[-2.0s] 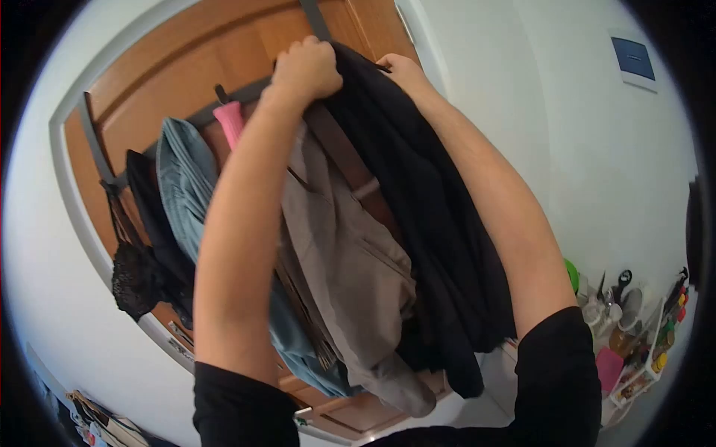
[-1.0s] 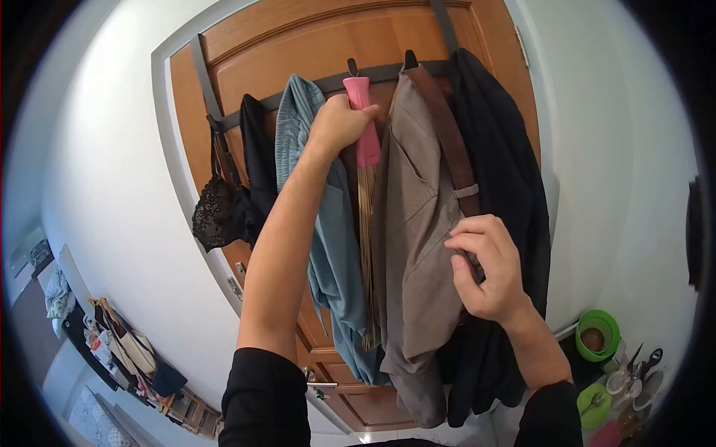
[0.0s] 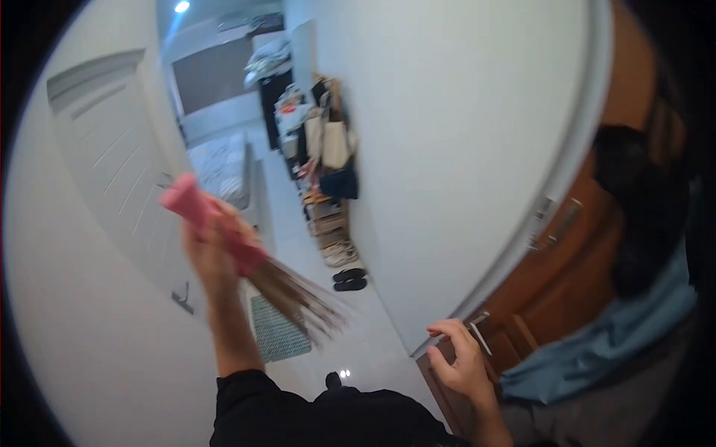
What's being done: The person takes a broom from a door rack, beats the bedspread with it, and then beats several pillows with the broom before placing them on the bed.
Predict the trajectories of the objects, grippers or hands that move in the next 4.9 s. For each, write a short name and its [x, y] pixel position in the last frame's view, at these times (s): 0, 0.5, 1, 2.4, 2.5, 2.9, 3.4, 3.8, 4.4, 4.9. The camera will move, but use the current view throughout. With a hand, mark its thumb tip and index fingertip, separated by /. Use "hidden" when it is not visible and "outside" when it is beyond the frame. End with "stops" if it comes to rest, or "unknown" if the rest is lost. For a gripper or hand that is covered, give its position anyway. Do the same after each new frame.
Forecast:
stick broom with pink handle: [263, 272] [302, 242] [297, 197] [231, 128] [229, 130] [229, 140] [226, 150] [218, 146] [214, 137] [234, 127]
left hand: [210, 215]/[219, 199] [330, 284]/[338, 270] [241, 275]/[238, 282] [237, 129]/[240, 131] [234, 129]/[237, 131] [233, 163]/[230, 169] [236, 159]/[225, 167] stops
right hand: [434, 348]/[435, 330] [327, 259]/[321, 266] [312, 212]/[311, 210] [246, 131]/[245, 136] [245, 133]/[245, 137] [244, 139]/[245, 139] [240, 145]/[242, 147] [231, 142]/[232, 144] [225, 136]/[225, 137] [241, 129]/[242, 129]

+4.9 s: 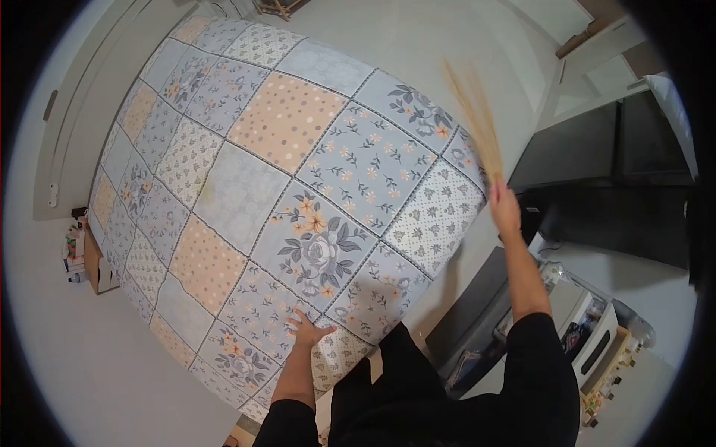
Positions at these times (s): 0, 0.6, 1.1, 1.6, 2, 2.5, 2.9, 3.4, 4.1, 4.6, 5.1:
stick broom with pink handle: [483, 134] [446, 135] [280, 438] [241, 388] [199, 329] [194, 353] [240, 368] [292, 216] [257, 79] [365, 62] [446, 175]
left hand: [336, 329]/[291, 311] [333, 375]/[309, 357] [324, 433]/[321, 430] [308, 426]/[307, 421] [296, 420]/[297, 415] [325, 430]/[327, 426] [299, 418]/[298, 414] [285, 326]/[250, 318] [303, 276]/[258, 288] stops
right hand: [489, 192]/[494, 182] [462, 203]/[468, 190] [298, 423]/[294, 420] [275, 398]/[278, 394] [237, 359]/[242, 354] [232, 378]/[238, 373] [289, 376]/[294, 371] [341, 258]/[340, 246] [291, 106]/[296, 102] [391, 98]/[391, 89] [472, 236]/[475, 231]

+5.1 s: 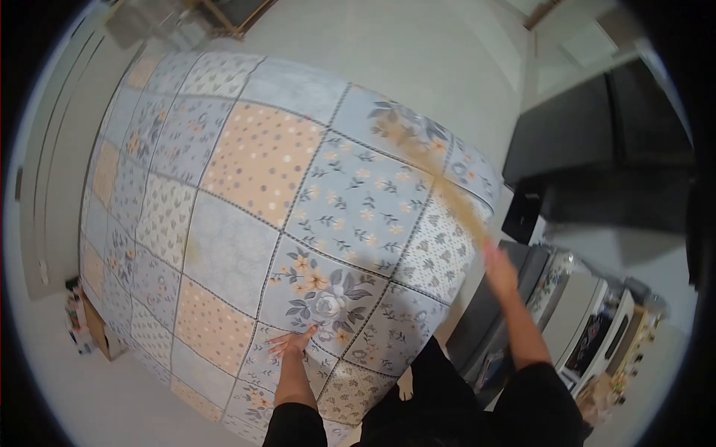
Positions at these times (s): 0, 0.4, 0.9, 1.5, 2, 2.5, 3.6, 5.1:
stick broom with pink handle: [447, 192] [367, 322] [359, 323] [307, 386] [368, 423] [213, 440] [154, 346] [139, 364]
left hand: [317, 325]/[272, 342] [341, 365]/[308, 367] [381, 397]/[379, 394] outside outside outside [172, 393]/[179, 394] [188, 385]/[194, 383]
right hand: [485, 256]/[486, 247] [436, 331]/[436, 322] [410, 361]/[414, 348] [358, 417]/[361, 403] [361, 439]/[369, 429] outside [182, 378]/[189, 376] [157, 373]/[160, 370]

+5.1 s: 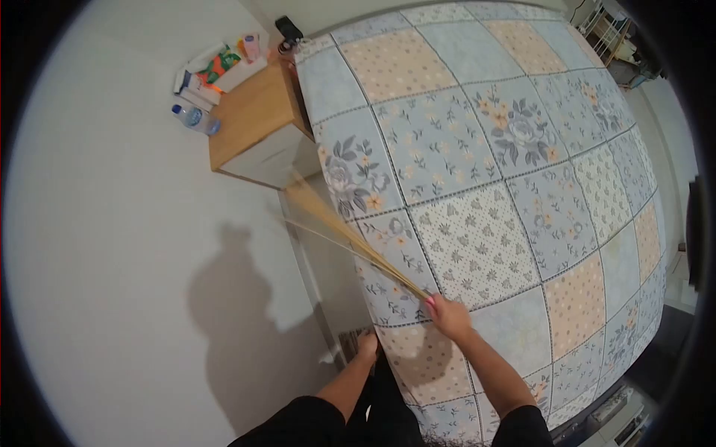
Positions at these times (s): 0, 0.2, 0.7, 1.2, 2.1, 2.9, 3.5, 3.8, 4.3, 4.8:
stick broom with pink handle: [360, 246] [453, 156] [452, 57] [430, 78] [331, 264] [511, 285] [544, 340] [396, 356] [468, 336] outside
left hand: [374, 322]/[378, 324] [361, 250]/[343, 248] [394, 218]/[341, 212] [373, 224]/[341, 215] [366, 265]/[370, 264] [348, 340]/[350, 339] [410, 300]/[399, 273] [390, 279]/[390, 261] [404, 274]/[407, 259] [436, 366]/[462, 339]
right hand: [432, 299]/[438, 297] [493, 233]/[495, 235] [476, 94]/[481, 98] [470, 123]/[474, 126] [384, 322]/[387, 320] [481, 352]/[476, 357] [487, 383]/[479, 381] [404, 384]/[401, 377] [445, 382]/[438, 375] outside

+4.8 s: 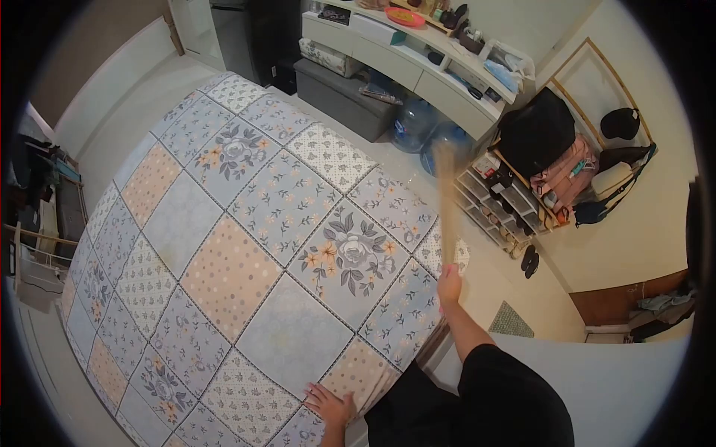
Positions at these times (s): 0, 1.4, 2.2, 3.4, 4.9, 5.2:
stick broom with pink handle: [449, 218] [206, 170] [258, 191] [488, 204] [177, 436] outside
left hand: [345, 392]/[312, 385] [318, 354]/[271, 364] [319, 356]/[272, 364] [385, 386]/[384, 384] outside outside
right hand: [440, 274]/[442, 277] [236, 205]/[238, 201] [304, 213]/[310, 208] [481, 245]/[486, 235] [206, 442]/[213, 437] outside

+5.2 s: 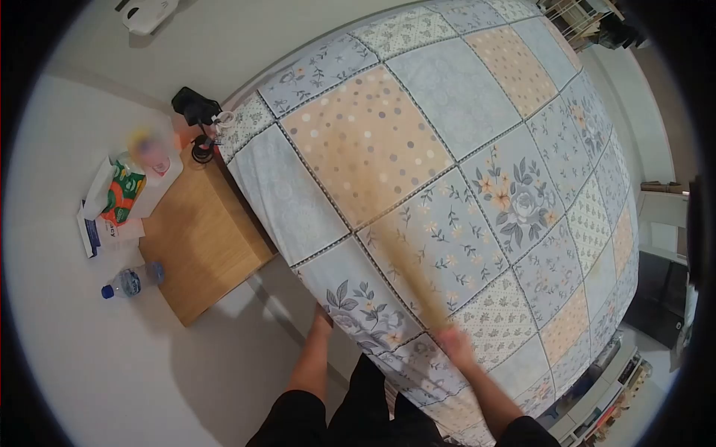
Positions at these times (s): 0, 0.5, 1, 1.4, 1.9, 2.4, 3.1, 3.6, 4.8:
stick broom with pink handle: [403, 263] [326, 285] [422, 319] [535, 338] [537, 373] [527, 393] outside [516, 442] [555, 429]
left hand: [329, 292]/[336, 288] [338, 307]/[344, 302] [362, 335]/[376, 331] [408, 376]/[407, 368] [426, 409]/[432, 405] [393, 424]/[387, 419] [466, 426]/[478, 412] outside/[466, 442] [518, 421]/[514, 413]
right hand: [444, 328]/[440, 330] [397, 321]/[403, 317] [439, 381]/[440, 379] [512, 381]/[504, 384] [512, 409]/[505, 409] [507, 426]/[500, 425] outside [504, 445]/[498, 444] [553, 434]/[554, 431]

